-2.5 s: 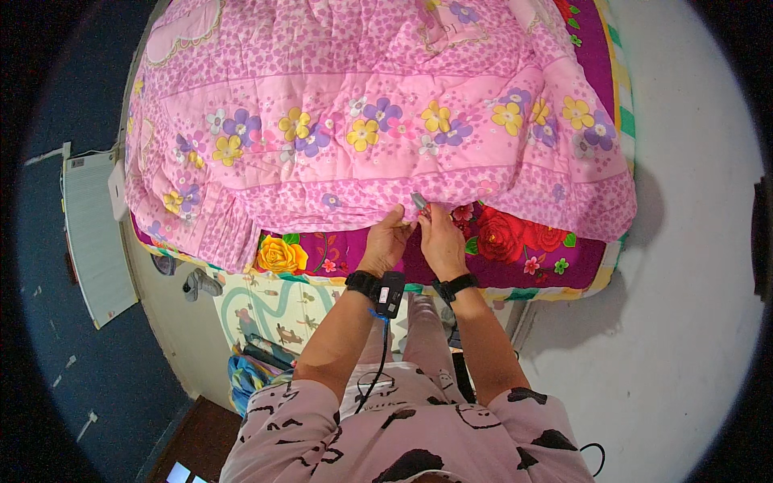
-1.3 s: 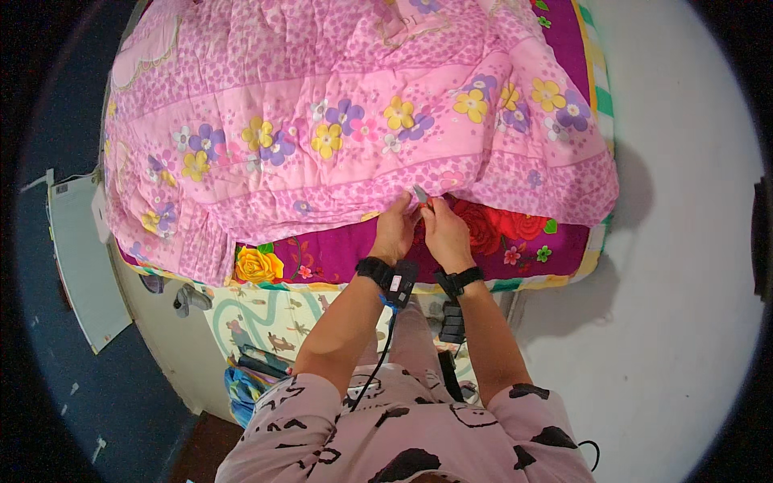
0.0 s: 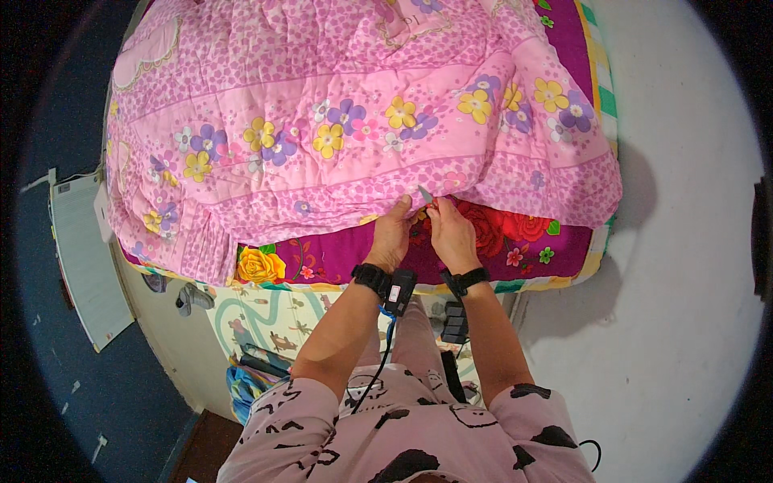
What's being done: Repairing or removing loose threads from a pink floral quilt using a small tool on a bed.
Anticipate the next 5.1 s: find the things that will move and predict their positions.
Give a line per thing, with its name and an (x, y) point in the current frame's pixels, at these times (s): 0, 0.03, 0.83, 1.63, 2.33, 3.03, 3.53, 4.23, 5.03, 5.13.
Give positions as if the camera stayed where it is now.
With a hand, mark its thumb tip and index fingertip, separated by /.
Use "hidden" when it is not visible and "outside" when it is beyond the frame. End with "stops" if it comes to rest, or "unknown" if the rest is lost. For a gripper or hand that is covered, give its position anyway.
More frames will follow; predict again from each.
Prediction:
pink floral quilt: (341, 115) (340, 115) (342, 114) (357, 114) (357, 113) (359, 113) (374, 107) (349, 104) (337, 123) (337, 121)
small red-handled thread snips: (429, 198) (429, 198) (416, 198) (460, 195) (453, 192) (502, 250) (588, 216) (534, 244) (419, 235) (401, 230)
left hand: (407, 196)/(416, 193) (407, 196)/(417, 193) (405, 198)/(417, 197) (435, 183)/(448, 182) (434, 188)/(445, 190) (430, 193)/(442, 190) (393, 172)/(402, 173) (239, 183)/(255, 190) (357, 209)/(365, 210) (360, 209)/(369, 209)
right hand: (430, 211)/(438, 206) (430, 210)/(438, 206) (416, 210)/(426, 203) (460, 207)/(466, 203) (451, 203)/(458, 197) (490, 246)/(500, 232) (583, 202)/(590, 210) (526, 245)/(532, 237) (416, 247)/(424, 234) (399, 239)/(406, 228)

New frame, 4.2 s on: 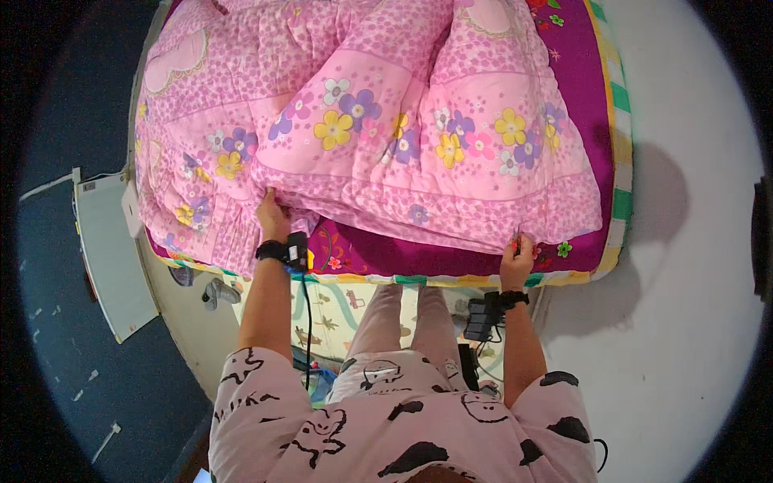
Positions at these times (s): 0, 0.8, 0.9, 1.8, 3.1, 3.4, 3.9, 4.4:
pink floral quilt: (356, 121) (347, 137) (346, 135) (348, 134) (350, 133) stops
small red-handled thread snips: (518, 243) (407, 229) (393, 225) (403, 213) (404, 230) (424, 247) (423, 246) (418, 235)
left hand: (266, 185)/(279, 191) (361, 208)/(367, 210) (362, 208)/(370, 208) (373, 214)/(384, 213) (395, 236)/(394, 230) (386, 240)/(385, 237) (395, 241)/(399, 234) (398, 241)/(403, 237)
right hand: (510, 243)/(516, 236) (404, 238)/(411, 229) (391, 232)/(397, 223) (397, 221)/(402, 215) (400, 241)/(411, 227) (422, 247)/(417, 251) (430, 234)/(411, 252) (426, 228)/(411, 246)

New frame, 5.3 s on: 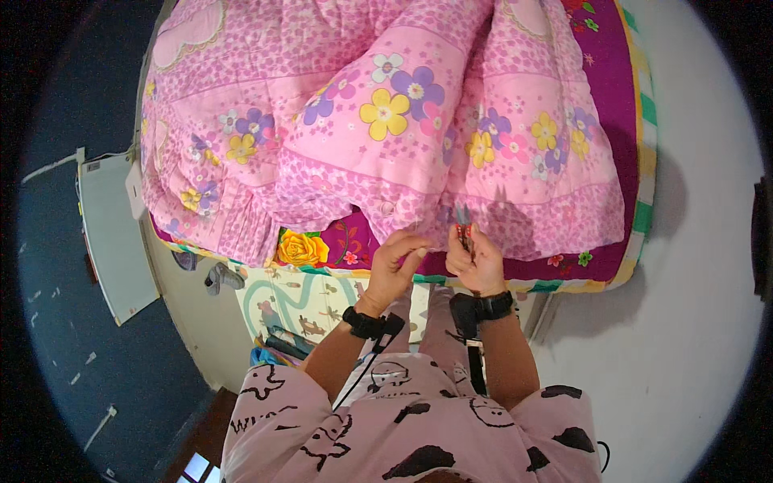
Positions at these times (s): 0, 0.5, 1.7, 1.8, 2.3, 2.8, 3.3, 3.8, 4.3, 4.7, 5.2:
pink floral quilt: (374, 118) (364, 123) (349, 121) (350, 121) (353, 120) (353, 121) stops
small red-handled thread snips: (464, 228) (433, 218) (414, 213) (414, 215) (418, 223) (419, 262) (419, 228) (421, 226) (421, 226) (424, 226) (428, 222)
left hand: (424, 252)/(426, 245) (364, 198)/(386, 191) (359, 203)/(381, 200) (359, 204)/(381, 201) (367, 204)/(391, 200) (368, 206)/(389, 202) (388, 218)/(374, 239) (393, 218)/(383, 230) stops
right hand: (476, 223)/(452, 238) (430, 227)/(435, 219) (427, 223)/(428, 203) (427, 225)/(427, 204) (419, 236)/(423, 222) (418, 275)/(427, 262) (419, 238)/(427, 226) (419, 239)/(427, 226) (418, 241)/(427, 226) (421, 239)/(431, 225) (421, 234)/(432, 218)

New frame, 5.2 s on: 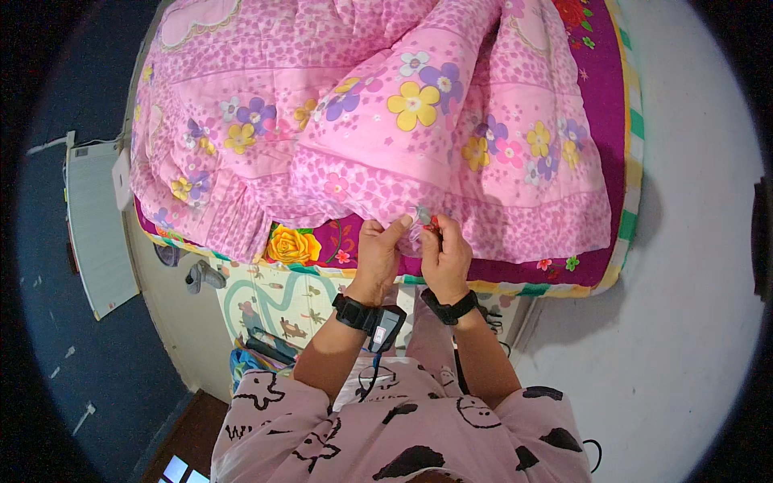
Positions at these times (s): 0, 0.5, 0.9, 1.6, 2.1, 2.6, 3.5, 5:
pink floral quilt: (368, 118) (365, 112) (360, 116) (358, 117) (357, 118) (358, 118) (371, 122) (389, 127)
small red-handled thread snips: (430, 221) (441, 226) (522, 267) (415, 208) (470, 216) (550, 237) (449, 212) (512, 231)
left hand: (399, 218)/(383, 226) (351, 192)/(375, 180) (330, 196)/(351, 184) unknown
right hand: (423, 232)/(434, 217) (428, 235)/(438, 220) (512, 266)/(509, 258) (405, 213)/(417, 203) (448, 214)/(450, 214) (538, 237)/(535, 233) (419, 217)/(436, 211) (503, 219)/(492, 222)

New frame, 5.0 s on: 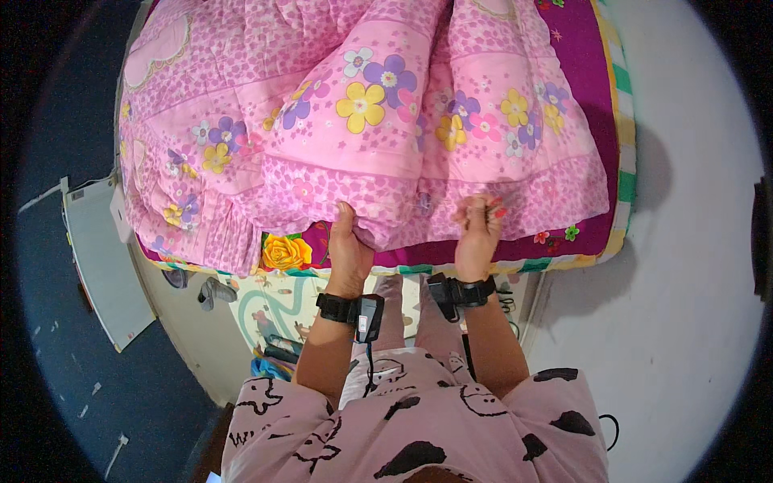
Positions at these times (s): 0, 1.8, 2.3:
pink floral quilt: (350, 123) (323, 110) (330, 109)
small red-handled thread snips: (495, 210) (484, 177) (482, 177)
left hand: (340, 201)/(363, 192) (423, 183)/(422, 169) (380, 185)/(384, 184)
right hand: (484, 199)/(473, 204) (473, 172)/(449, 156) (460, 187)/(442, 170)

